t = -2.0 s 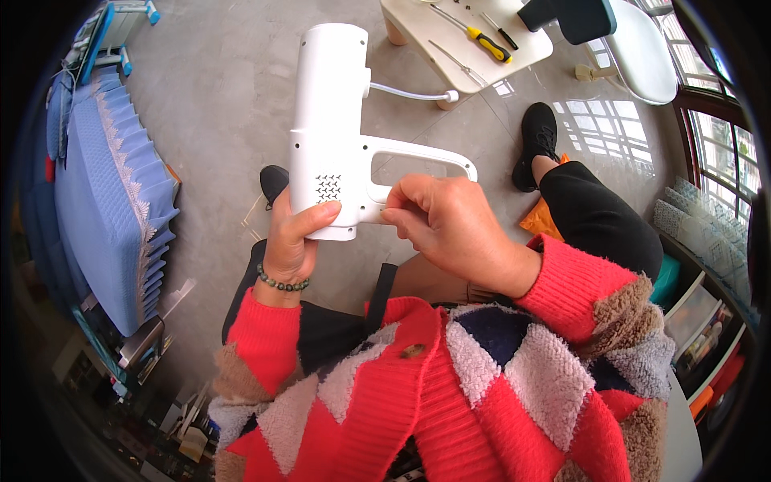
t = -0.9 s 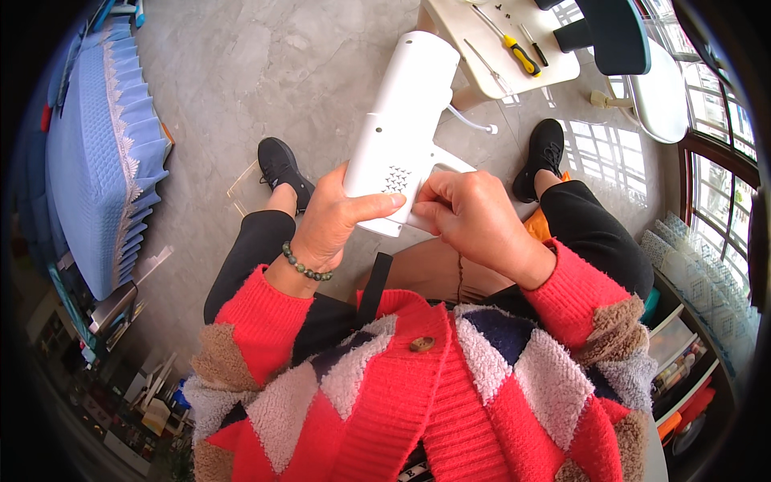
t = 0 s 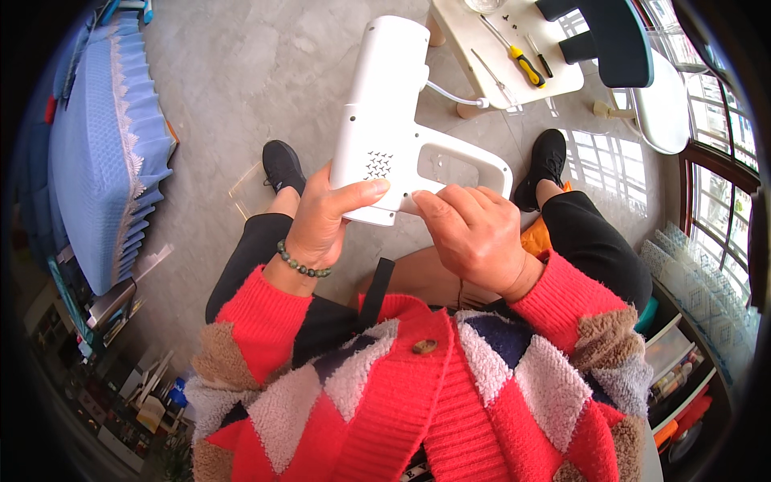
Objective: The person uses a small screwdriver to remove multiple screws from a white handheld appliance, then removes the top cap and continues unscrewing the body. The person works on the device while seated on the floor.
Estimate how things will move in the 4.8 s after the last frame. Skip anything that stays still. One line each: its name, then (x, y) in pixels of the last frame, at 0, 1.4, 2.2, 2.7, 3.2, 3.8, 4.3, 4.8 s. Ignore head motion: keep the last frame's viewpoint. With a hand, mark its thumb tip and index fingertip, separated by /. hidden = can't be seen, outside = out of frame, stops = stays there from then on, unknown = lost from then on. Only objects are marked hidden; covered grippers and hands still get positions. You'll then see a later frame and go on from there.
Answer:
white handheld spray gun: (395, 130) (323, 84) (362, 121) (379, 127) (382, 129) (382, 125) (370, 114) (372, 105)
small clear-handled screwdriver: (495, 78) (474, 60) (440, 204) (428, 201) (429, 199) (426, 196) (426, 191) (424, 183)
left hand: (378, 185)/(385, 158) (321, 137)/(319, 112) (354, 170)/(351, 150) (374, 182)/(365, 156) (378, 182)/(367, 155) (379, 183)/(367, 152) (371, 171)/(354, 141) (377, 172)/(351, 139)
right hand: (432, 221)/(427, 202) (506, 106)/(506, 105) (456, 231)/(466, 223) (445, 241)/(451, 233) (447, 236)/(453, 224) (444, 228)/(444, 228) (432, 209)/(444, 203) (424, 184)/(437, 204)

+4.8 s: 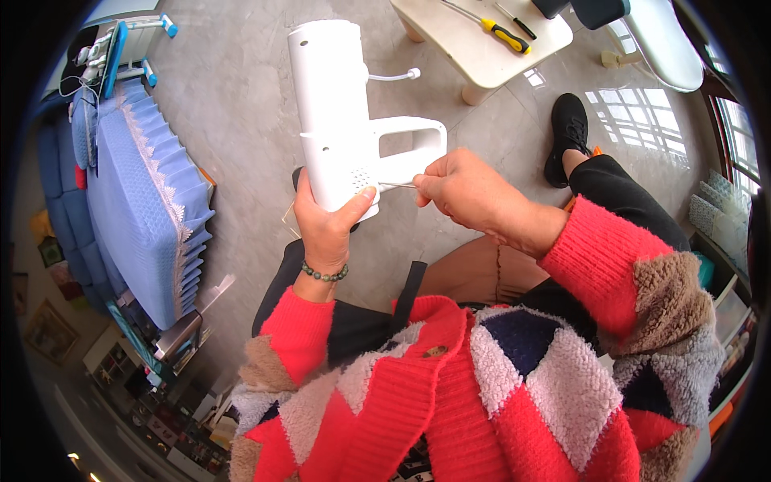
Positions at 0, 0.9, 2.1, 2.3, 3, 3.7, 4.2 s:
white handheld spray gun: (347, 125) (347, 110) (334, 99) (338, 88) (333, 88) (324, 86) (319, 76)
small clear-handled screwdriver: (412, 186) (397, 166) (403, 153) (404, 152) (409, 146) (407, 147) (398, 136)
left hand: (366, 186)/(340, 160) (369, 164)/(348, 143) (357, 144)/(337, 131) (367, 147)/(330, 130) (360, 139)/(338, 124) (353, 134)/(326, 121) (354, 137)/(319, 122)
right hand: (414, 187)/(432, 203) (403, 163)/(426, 165) (421, 158)/(429, 150) (420, 154)/(428, 156) (416, 149)/(428, 144) (416, 145)/(435, 141) (403, 133)/(425, 138)

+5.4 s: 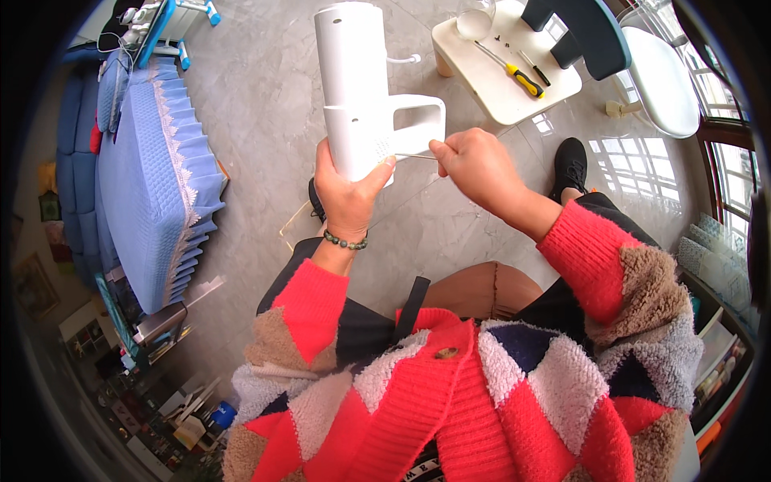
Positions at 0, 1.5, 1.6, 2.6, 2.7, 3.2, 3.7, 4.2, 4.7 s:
white handheld spray gun: (367, 99) (390, 168) (391, 168) (410, 163) (406, 160) (392, 137) (399, 137) (355, 137) (397, 168)
small clear-handled screwdriver: (431, 158) (435, 221) (435, 221) (433, 225) (434, 224) (440, 197) (430, 203) (473, 115) (492, 200)
left hand: (389, 157)/(356, 136) (376, 205)/(380, 191) (376, 205)/(382, 192) (406, 213)/(390, 189) (403, 214)/(385, 186) (399, 186)/(379, 168) (406, 198)/(373, 173) (349, 168)/(356, 158) (381, 205)/(380, 185)
right hand: (433, 152)/(449, 165) (459, 241)/(460, 241) (457, 240)/(458, 241) (448, 242)/(457, 236) (441, 233)/(452, 232) (441, 193)/(454, 191) (435, 205)/(440, 215) (482, 132)/(487, 142) (468, 200)/(485, 223)

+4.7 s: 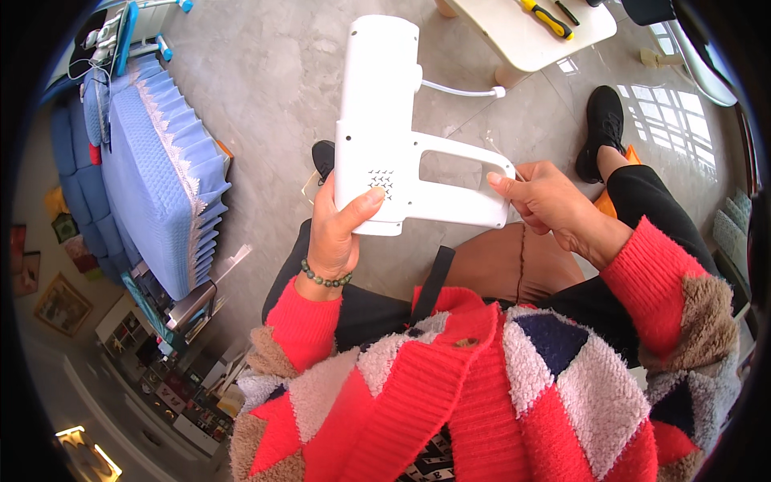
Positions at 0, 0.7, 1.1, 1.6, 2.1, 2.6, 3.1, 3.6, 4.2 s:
white handheld spray gun: (392, 139) (389, 140) (397, 143) (399, 139) (397, 138) (386, 139) (356, 138) (354, 134) (330, 92)
small clear-handled screwdriver: (516, 171) (508, 172) (497, 171) (495, 159) (493, 146) (491, 133) (469, 227) (473, 241) (502, 54)
left hand: (374, 191)/(374, 161) (366, 184)/(374, 164) (377, 185)/(380, 165) (377, 180)/(381, 159) (366, 168)/(381, 160) (373, 167)/(390, 154) (350, 169)/(363, 152) (342, 163)/(359, 148) (331, 120)/(339, 104)
right hand: (485, 172)/(507, 199) (485, 184)/(496, 196) (477, 187)/(488, 196) (491, 192)/(489, 196) (486, 186)/(493, 190) (487, 150)/(498, 142) (486, 269)/(488, 266) (489, 280)/(486, 283) (523, 67)/(519, 62)

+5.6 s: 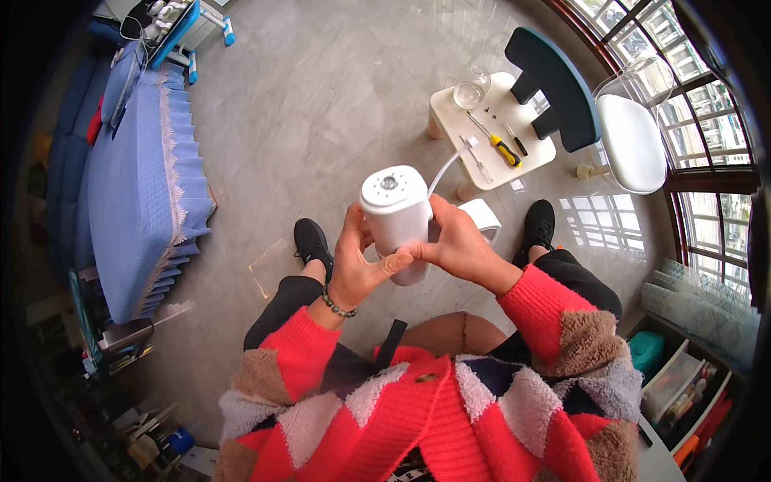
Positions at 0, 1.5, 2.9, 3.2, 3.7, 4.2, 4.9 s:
white handheld spray gun: (405, 223) (402, 287) (396, 258) (400, 257) (402, 257) (402, 254) (414, 274)
tiny black screw: (493, 116) (493, 116) (493, 116) (491, 115) (488, 113) (484, 112) (435, 224)
left hand: (411, 261)/(386, 203) (415, 285)/(406, 262) (408, 240)/(400, 228) (413, 241)/(401, 229) (417, 245)/(402, 233) (416, 240)/(402, 227) (436, 264)/(410, 249)
right hand: (397, 255)/(408, 209) (404, 247)/(399, 232) (515, 134)/(513, 132) (506, 114)/(505, 113) (500, 118)/(501, 117) (485, 107)/(487, 110) (446, 229)/(450, 225)

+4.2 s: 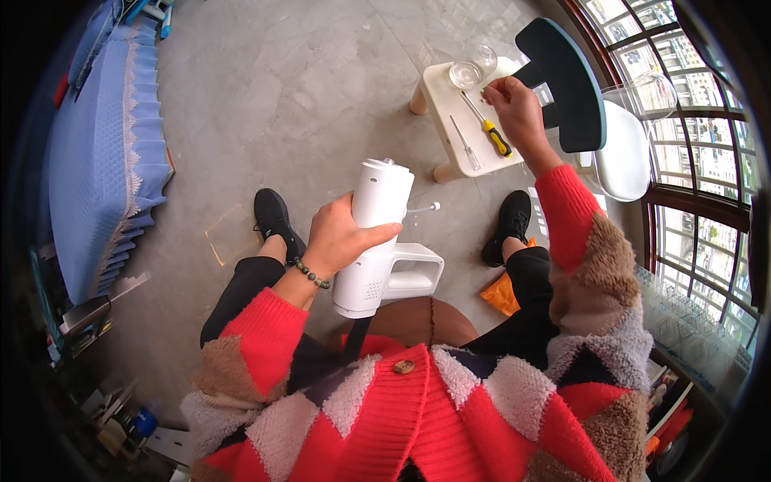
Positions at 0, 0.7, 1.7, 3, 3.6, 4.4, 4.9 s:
white handheld spray gun: (377, 241) (389, 263) (392, 249) (383, 260) (371, 276) stops
small black screwdriver: (512, 132) (512, 132) (512, 132) (512, 122) (440, 228) (418, 221) (413, 220)
tiny black screw: (483, 94) (418, 211) hidden hidden hidden hidden hidden
left hand: (396, 227)/(379, 209) (414, 254)/(385, 234) (409, 238)/(388, 216) (400, 247)/(396, 230) (390, 256)/(386, 243) (392, 262)/(386, 242) (392, 263)/(387, 243)
right hand: (485, 90)/(486, 92) (431, 218)/(436, 214) (481, 165)/(486, 169) (513, 129)/(519, 128) (444, 237)/(452, 229) (431, 242)/(435, 226) (424, 243)/(428, 231)

